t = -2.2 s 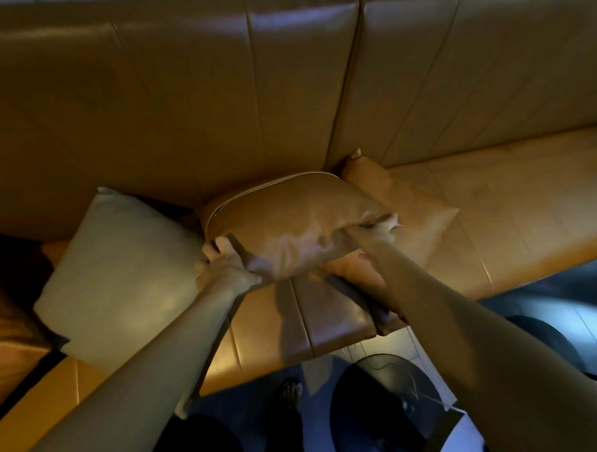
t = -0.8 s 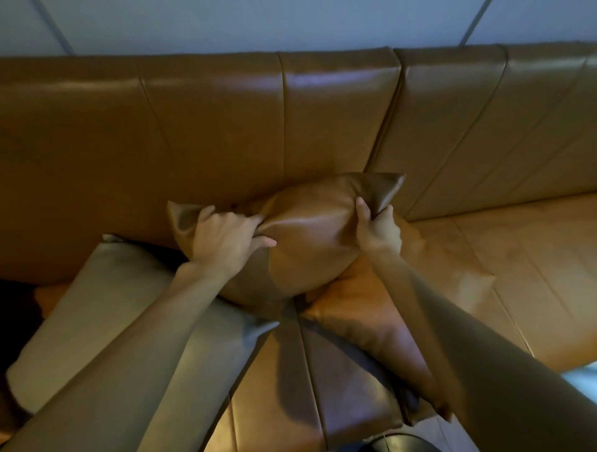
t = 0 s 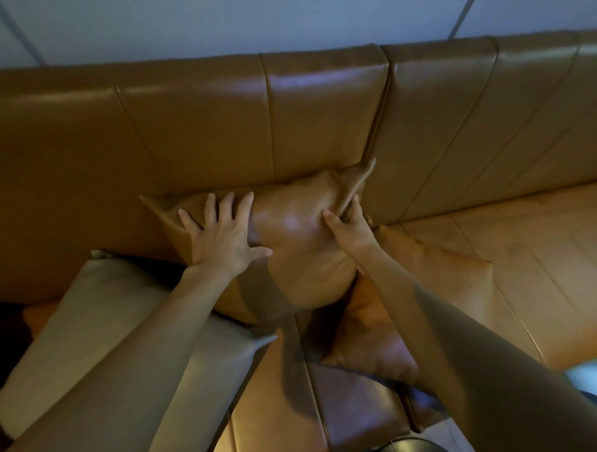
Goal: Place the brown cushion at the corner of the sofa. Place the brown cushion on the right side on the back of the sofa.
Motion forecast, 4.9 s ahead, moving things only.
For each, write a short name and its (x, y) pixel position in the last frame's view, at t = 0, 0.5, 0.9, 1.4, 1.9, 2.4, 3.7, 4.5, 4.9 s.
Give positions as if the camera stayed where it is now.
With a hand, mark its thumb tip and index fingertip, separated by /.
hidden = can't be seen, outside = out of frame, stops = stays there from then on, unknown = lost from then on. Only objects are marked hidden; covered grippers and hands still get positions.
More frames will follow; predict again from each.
tan leather cushion: (410, 303) (410, 303) (410, 303) (410, 303) (410, 303) (410, 303) (453, 260) (417, 204) (412, 203)
left hand: (275, 248)/(248, 190) (276, 245)/(245, 190) (298, 234)/(280, 179) (270, 236)/(248, 185) (268, 240)/(248, 194) (397, 244)/(388, 241) (485, 236)/(465, 215) (422, 200)/(421, 160) (427, 201)/(412, 157)
right hand: (322, 208)/(354, 194) (315, 222)/(337, 192) (315, 214)/(329, 187) (342, 169)/(356, 182) (345, 181)/(355, 186) (426, 238)/(417, 240) (516, 326)/(490, 349) (438, 222)/(433, 253) (442, 213)/(441, 245)

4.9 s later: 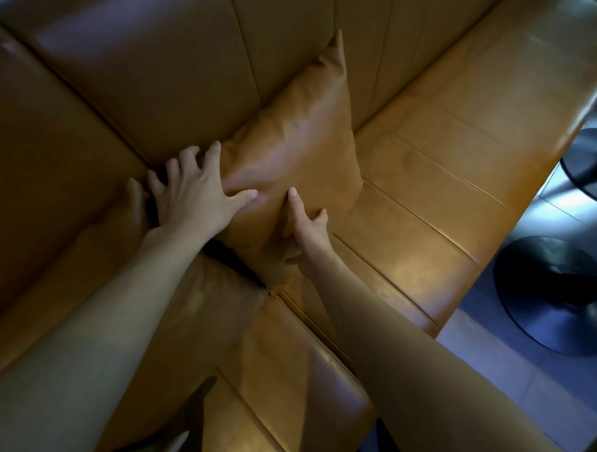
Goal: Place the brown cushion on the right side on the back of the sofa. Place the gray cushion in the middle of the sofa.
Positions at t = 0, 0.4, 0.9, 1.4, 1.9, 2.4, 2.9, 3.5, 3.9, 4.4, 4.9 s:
tan leather cushion: (285, 168) (287, 170) (283, 170) (286, 171) (308, 199) (308, 199) (308, 199) (308, 199) hidden hidden hidden
left hand: (257, 189)/(212, 139) (246, 194)/(206, 143) (214, 193)/(189, 163) (186, 188)/(164, 158) outside outside outside outside outside outside outside
right hand: (287, 189)/(320, 212) (285, 184)/(312, 205) (267, 152)/(327, 171) (257, 162)/(295, 158) outside outside outside outside outside outside outside

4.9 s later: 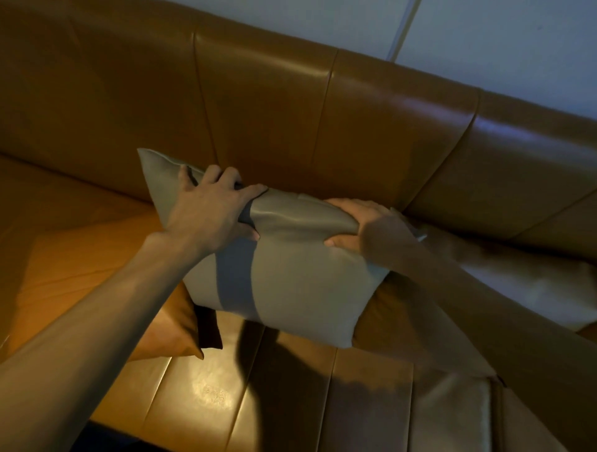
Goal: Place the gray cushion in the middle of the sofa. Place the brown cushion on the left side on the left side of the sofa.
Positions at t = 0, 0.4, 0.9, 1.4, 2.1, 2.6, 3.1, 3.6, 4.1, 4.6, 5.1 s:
gray cushion: (275, 252) (271, 248) (271, 235) (271, 240) (235, 242) stops
orange-brown leather cushion: (98, 289) (98, 289) (98, 289) (98, 289) (95, 294) (92, 290) outside (11, 216) (23, 198) (58, 193) (68, 178)
left hand: (263, 229)/(266, 175) (260, 217)/(263, 168) (257, 201)/(257, 168) (261, 214)/(261, 167) (68, 319)/(70, 348) (70, 317)/(69, 353) outside (2, 203)/outside (4, 169)/outside (91, 186)/(42, 190) (104, 172)/(58, 172)
right hand: (325, 236)/(325, 194) (321, 226)/(322, 191) (318, 210)/(314, 184) (315, 226)/(318, 186) (152, 333)/(147, 295) (143, 356)/(136, 292) (48, 205)/(77, 202) (32, 242)/(71, 181) (53, 196)/(50, 156) (97, 180)/(91, 150) (106, 165)/(104, 151)

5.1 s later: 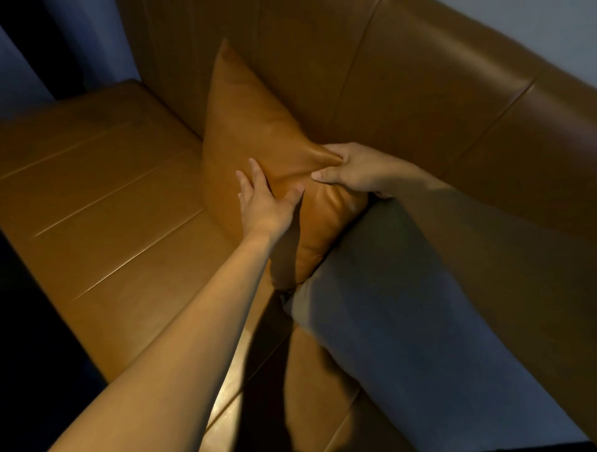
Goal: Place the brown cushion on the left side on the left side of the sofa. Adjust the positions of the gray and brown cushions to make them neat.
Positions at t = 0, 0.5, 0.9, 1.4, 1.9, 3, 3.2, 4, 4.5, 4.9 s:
gray cushion: (424, 331) (424, 331) (424, 331) (434, 319) (426, 320) (388, 298) (387, 295) (359, 282) stops
orange-brown leather cushion: (271, 172) (260, 187) (274, 181) (285, 171) (293, 178) (490, 330) stops
left hand: (303, 179)/(251, 157) (297, 183)/(247, 160) (301, 181)/(254, 160) (358, 198)/(337, 146) (370, 183)/(338, 152) outside/(596, 330) outside outside outside outside
right hand: (310, 173)/(306, 155) (307, 170)/(300, 158) (311, 174)/(310, 152) (378, 195)/(391, 181) (381, 210)/(399, 184) outside outside outside outside outside

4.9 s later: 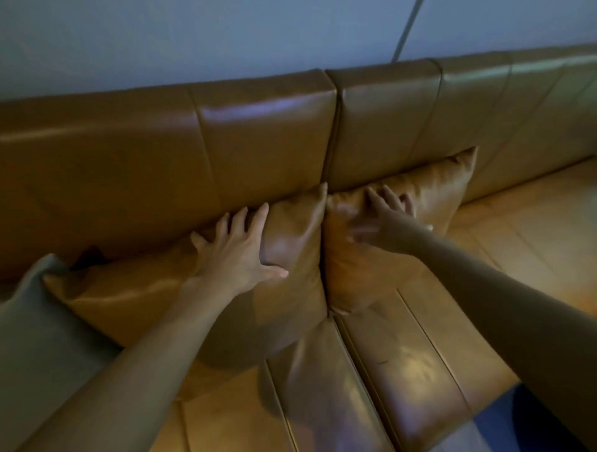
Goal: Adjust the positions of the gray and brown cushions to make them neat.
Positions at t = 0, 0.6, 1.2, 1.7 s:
tan leather cushion: (392, 228) (390, 228) (359, 233) hidden
left hand: (292, 267)/(263, 200) (286, 263)/(267, 202) (129, 243)/(132, 234) outside
right hand: (341, 237)/(360, 198) (353, 213)/(363, 193) (220, 212)/(219, 195) outside

